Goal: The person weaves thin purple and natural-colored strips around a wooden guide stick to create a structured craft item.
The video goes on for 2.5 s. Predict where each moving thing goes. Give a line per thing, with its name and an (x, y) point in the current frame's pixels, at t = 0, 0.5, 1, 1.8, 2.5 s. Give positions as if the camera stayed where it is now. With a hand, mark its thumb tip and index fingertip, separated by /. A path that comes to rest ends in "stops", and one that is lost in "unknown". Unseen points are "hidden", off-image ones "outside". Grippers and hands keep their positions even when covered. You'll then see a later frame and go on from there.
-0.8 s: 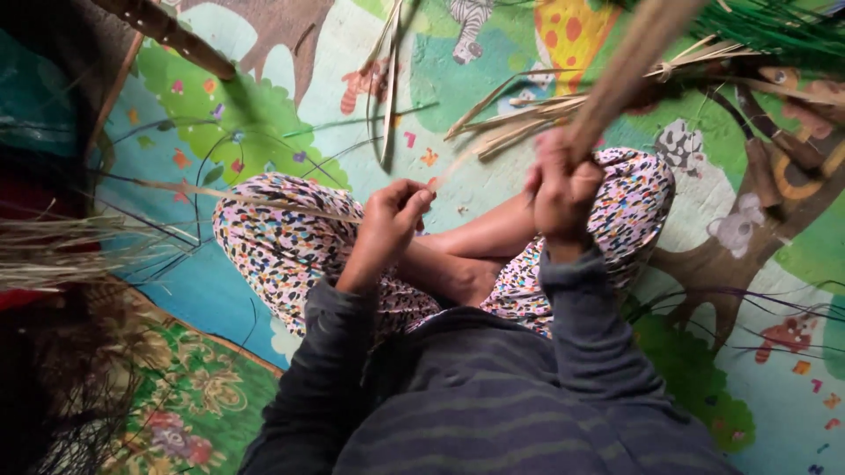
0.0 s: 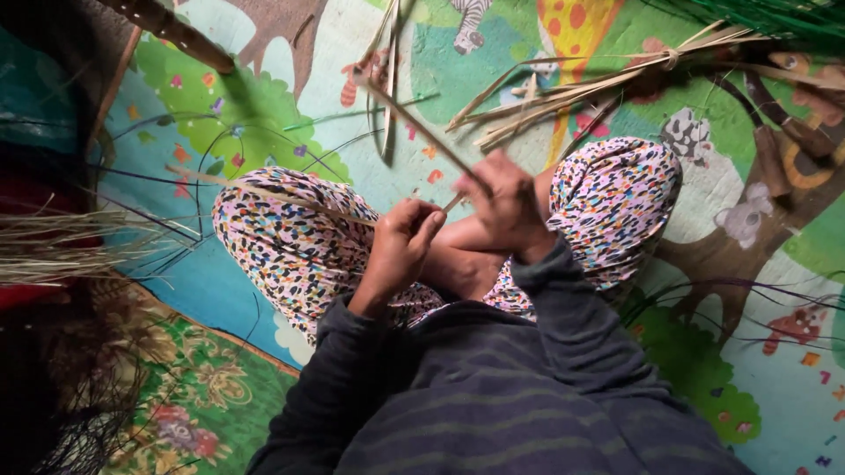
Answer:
flat wooden stick: (425, 133) (412, 130) (515, 100) (507, 78) (550, 111)
thin natural-colored strip: (350, 218) (353, 214) (372, 210) (443, 248) (427, 215)
left hand: (438, 216)/(440, 213) (433, 223)/(435, 221) (436, 229)/(435, 229) (426, 275)/(429, 281) (401, 261)/(407, 264)
right hand: (460, 176)/(470, 180) (439, 203)/(449, 187) (497, 176)/(498, 173) (495, 130)/(516, 140) (505, 182)/(491, 190)

